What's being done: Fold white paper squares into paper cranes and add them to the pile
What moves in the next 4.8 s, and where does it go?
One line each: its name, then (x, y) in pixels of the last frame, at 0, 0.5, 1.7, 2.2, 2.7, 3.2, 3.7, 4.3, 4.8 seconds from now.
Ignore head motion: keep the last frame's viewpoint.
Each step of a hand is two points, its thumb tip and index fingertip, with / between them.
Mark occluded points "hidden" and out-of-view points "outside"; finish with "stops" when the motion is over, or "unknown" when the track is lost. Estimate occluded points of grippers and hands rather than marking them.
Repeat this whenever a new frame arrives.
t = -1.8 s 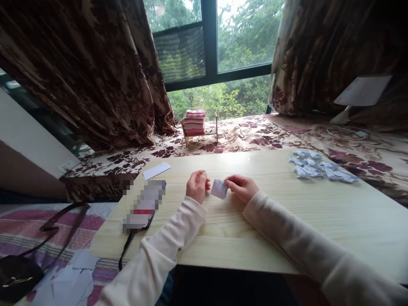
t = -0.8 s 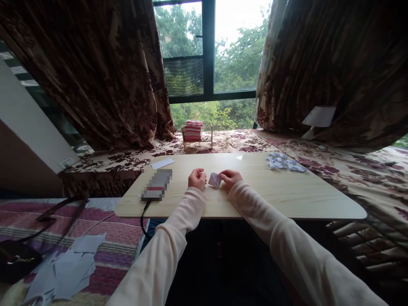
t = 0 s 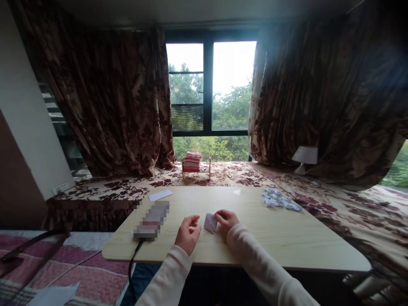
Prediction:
left hand: (201, 226)/(200, 218) (203, 224)/(202, 215) (204, 219)/(203, 214) (210, 227)/(208, 214) (211, 227)/(209, 212) (209, 220)/(207, 215) (204, 229)/(205, 214) (205, 228)/(206, 214) (207, 222)/(209, 211)
right hand: (213, 215)/(213, 214) (211, 215)/(212, 218) (213, 214)/(212, 212) (215, 213)/(215, 212) (215, 214)/(215, 216) (213, 217)/(213, 218) (208, 221)/(209, 225) (210, 220)/(210, 220) (214, 214)/(214, 218)

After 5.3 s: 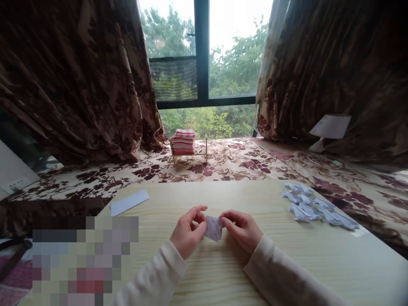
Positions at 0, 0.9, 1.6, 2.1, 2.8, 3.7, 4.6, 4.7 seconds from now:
folded white paper: (214, 228) (212, 228) (213, 229) (216, 235) (219, 237) (217, 237) (224, 257) (225, 256)
left hand: (208, 224)/(208, 209) (212, 231)/(211, 214) (214, 234)/(214, 221) (213, 227)/(214, 223) (215, 228)/(216, 224) (212, 235)/(217, 223) (208, 257)/(215, 258) (216, 274)/(224, 264)
right hand: (221, 220)/(219, 223) (222, 231)/(215, 219) (222, 231)/(221, 230) (220, 231)/(219, 232) (223, 230)/(222, 229) (224, 234)/(218, 229) (228, 234)/(223, 234) (229, 238)/(222, 235)

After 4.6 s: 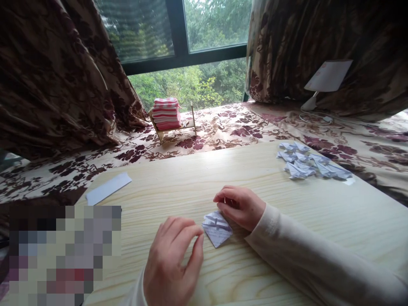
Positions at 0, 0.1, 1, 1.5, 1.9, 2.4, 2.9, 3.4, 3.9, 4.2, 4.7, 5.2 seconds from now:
folded white paper: (217, 229) (218, 227) (215, 223) (215, 221) stops
left hand: (198, 234)/(206, 234) (209, 249)/(217, 237) (214, 255)/(218, 226) (220, 254)/(220, 225) (219, 252)/(217, 222) (220, 255)/(217, 222) (222, 255)/(216, 224) (221, 255)/(216, 223) (213, 243)/(212, 224) (222, 259)/(215, 224) (223, 257)/(216, 223) (220, 252)/(220, 224)
right hand: (220, 204)/(214, 205) (221, 208)/(213, 207) (223, 214)/(214, 212) (222, 213)/(214, 212) (223, 213)/(215, 212) (222, 212)/(214, 211) (222, 213)/(214, 213) (222, 211)/(208, 207) (220, 214)/(205, 212) stops

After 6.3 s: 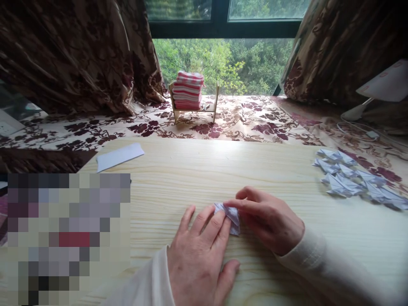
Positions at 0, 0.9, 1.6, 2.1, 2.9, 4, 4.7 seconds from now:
folded white paper: (228, 218) (228, 217) (229, 217) (225, 205) (223, 193) (221, 196) (224, 209)
left hand: (235, 258)/(235, 221) (237, 258)/(236, 219) (240, 259)/(236, 219) (219, 196)/(214, 183) (232, 199)/(230, 209) (236, 203)/(226, 215) (245, 218)/(237, 226)
right hand: (245, 212)/(223, 206) (257, 225)/(230, 219) (234, 207)/(232, 203) (235, 203)/(244, 205) (234, 200)/(233, 202) (238, 200)/(235, 205) (234, 208)/(235, 216)

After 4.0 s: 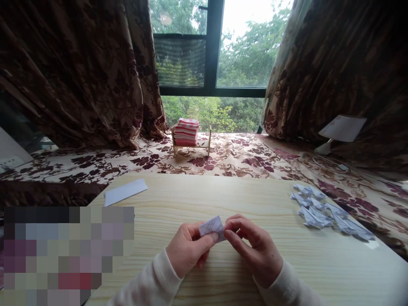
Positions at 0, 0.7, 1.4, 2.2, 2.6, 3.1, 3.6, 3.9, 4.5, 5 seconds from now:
folded white paper: (213, 229) (215, 241) (218, 235) (222, 235) (224, 233) (213, 224) (208, 226) (207, 228) (211, 221) (215, 224)
left hand: (224, 235)/(218, 247) (231, 248)/(226, 257) (222, 236)/(220, 248) (223, 246)/(217, 258) (222, 242)/(221, 248) (220, 229)/(219, 232) (220, 229)/(215, 223) (217, 220)/(216, 230) (213, 217)/(215, 225) (218, 223)/(220, 229)
right hand: (226, 232)/(224, 237) (223, 239)/(225, 247) (225, 229)/(228, 240) (227, 230)/(234, 241) (228, 228)/(236, 240) (220, 235)/(224, 245) (218, 236)/(220, 245) (218, 235)/(219, 244) (225, 229)/(224, 233) (231, 232)/(224, 223)

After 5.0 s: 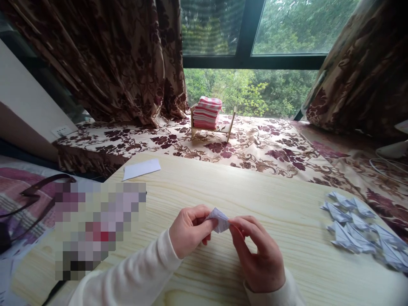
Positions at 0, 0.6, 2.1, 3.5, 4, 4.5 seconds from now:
folded white paper: (219, 220) (220, 225) (218, 239) (219, 237) (220, 234) (214, 234)
left hand: (223, 221)/(224, 226) (221, 218)/(220, 234) (221, 223)/(222, 239) (220, 224)/(220, 233) (220, 226)/(220, 235) (215, 223)/(212, 231)
right hand: (235, 232)/(228, 223) (232, 231)/(227, 225) (228, 230)/(223, 233) (226, 230)/(223, 233) (223, 229)/(224, 234) (215, 226)/(219, 233)

